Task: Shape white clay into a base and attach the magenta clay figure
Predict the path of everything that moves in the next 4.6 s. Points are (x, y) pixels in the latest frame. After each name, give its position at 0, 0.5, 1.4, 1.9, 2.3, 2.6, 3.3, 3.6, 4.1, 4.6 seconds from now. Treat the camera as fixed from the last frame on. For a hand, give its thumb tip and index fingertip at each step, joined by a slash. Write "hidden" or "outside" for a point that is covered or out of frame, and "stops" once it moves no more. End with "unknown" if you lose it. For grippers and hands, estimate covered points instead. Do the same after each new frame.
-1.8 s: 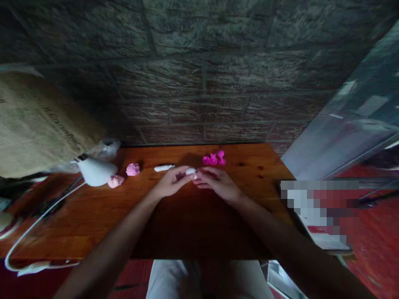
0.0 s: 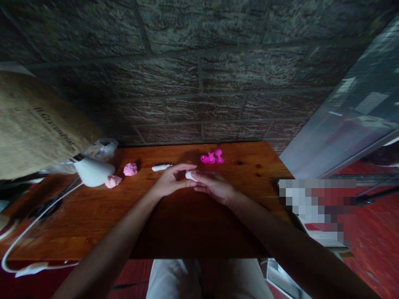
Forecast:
white clay lump: (190, 175) (188, 173) (194, 175) (192, 176) (191, 178) (192, 177) (190, 180) (192, 183) (193, 176) (197, 182)
left hand: (194, 185)/(196, 168) (193, 181)/(193, 170) (196, 176)/(194, 181) (193, 176)/(187, 185) (194, 176)/(188, 187) (192, 172)/(187, 185) (194, 180)/(184, 192) (197, 186)/(190, 194) (197, 186)/(193, 191) (198, 192)/(195, 199)
right hand: (190, 175)/(188, 175) (188, 177)/(186, 177) (190, 180)/(190, 188) (191, 182)/(195, 187) (187, 186)/(194, 189) (191, 181)/(195, 186) (190, 177)/(195, 186) (191, 178)/(192, 183) (191, 175)/(198, 184) (191, 180)/(196, 198)

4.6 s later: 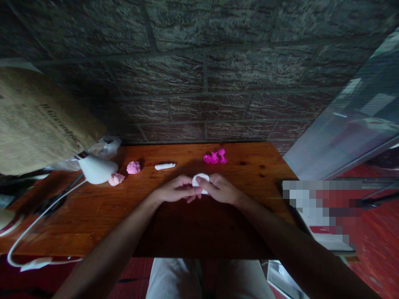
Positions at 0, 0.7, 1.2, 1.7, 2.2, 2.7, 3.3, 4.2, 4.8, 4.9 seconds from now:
white clay lump: (201, 182) (197, 181) (197, 173) (200, 180) (203, 182) (219, 172) (214, 178) (220, 179) (221, 184) (225, 184)
left hand: (202, 191)/(198, 198) (199, 177)/(192, 190) (197, 171)/(194, 182) (200, 180)/(197, 187) (197, 178)/(197, 179) (197, 171)/(194, 175) (194, 168)/(192, 174) stops
right hand: (194, 179)/(199, 198) (197, 174)/(192, 193) (204, 159)/(203, 181) (198, 166)/(192, 181) (197, 178)/(192, 170) (214, 152)/(221, 177) (204, 162)/(202, 165) (215, 150)/(217, 173) (217, 150)/(212, 170) (225, 148)/(221, 174)

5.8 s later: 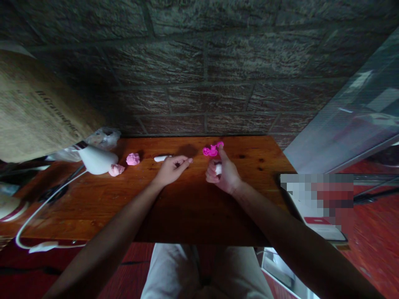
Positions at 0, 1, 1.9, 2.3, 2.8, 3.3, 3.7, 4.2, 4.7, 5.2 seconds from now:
white clay lump: (219, 169) (212, 177) (200, 169) (199, 166) (198, 166) (196, 163) (195, 165) (193, 163) (192, 162) (190, 165)
left hand: (192, 160)/(190, 167) (191, 160)/(189, 168) (197, 167)/(199, 162) (197, 169)/(200, 166) (198, 169)/(198, 173) (197, 167)/(196, 172) (197, 167)/(195, 174) (195, 164)/(194, 172) (196, 165)/(193, 176) (196, 166)/(191, 176)
right hand: (220, 141)/(217, 166) (214, 144)/(199, 168) (192, 178)/(193, 168) (193, 176)/(194, 168) (194, 173)/(195, 168) (193, 171)/(193, 169) (193, 171)/(192, 170) (193, 169)/(192, 166) (193, 171)/(194, 163) (192, 172)/(192, 167)

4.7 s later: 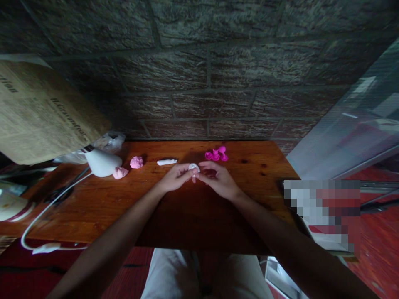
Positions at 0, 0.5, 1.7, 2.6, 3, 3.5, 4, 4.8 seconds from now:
white clay lump: (194, 168) (192, 171) (193, 174) (200, 173) (198, 172) (200, 175) (201, 174) (197, 173)
right hand: (195, 177)/(197, 168) (194, 177)/(194, 172) (193, 180)/(192, 175) (197, 170)/(199, 178) (196, 172)/(199, 188) (194, 175)/(190, 190) (196, 173)/(192, 188) (200, 168)/(205, 186)

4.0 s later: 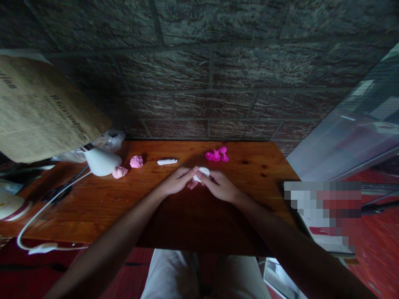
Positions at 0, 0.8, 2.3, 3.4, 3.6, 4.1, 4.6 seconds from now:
white clay lump: (202, 174) (199, 173) (199, 167) (198, 168) (198, 169) (195, 175) (199, 189)
left hand: (199, 169)/(194, 187) (201, 174)/(199, 184) (198, 166)/(195, 172) (199, 169)/(196, 176) (199, 170)/(196, 177) (192, 161)/(188, 180) (191, 161)/(191, 178)
right hand: (197, 173)/(193, 188) (201, 168)/(206, 186) (202, 166)/(200, 167) (199, 172)/(197, 166) (199, 173)/(197, 169) (197, 179)/(194, 173) (197, 188)/(195, 184)

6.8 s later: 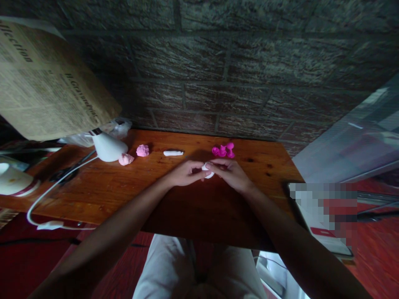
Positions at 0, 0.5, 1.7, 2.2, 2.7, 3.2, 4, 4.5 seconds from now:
white clay lump: (208, 170) (207, 162) (206, 167) (206, 168) (205, 167) (209, 164) (209, 167) (209, 163)
left hand: (211, 175)/(206, 179) (210, 170)/(208, 170) (209, 168)/(210, 166) (209, 168)/(209, 169) (208, 166)/(206, 168) (210, 169)/(207, 172) (211, 172)/(206, 174) (208, 165)/(206, 169)

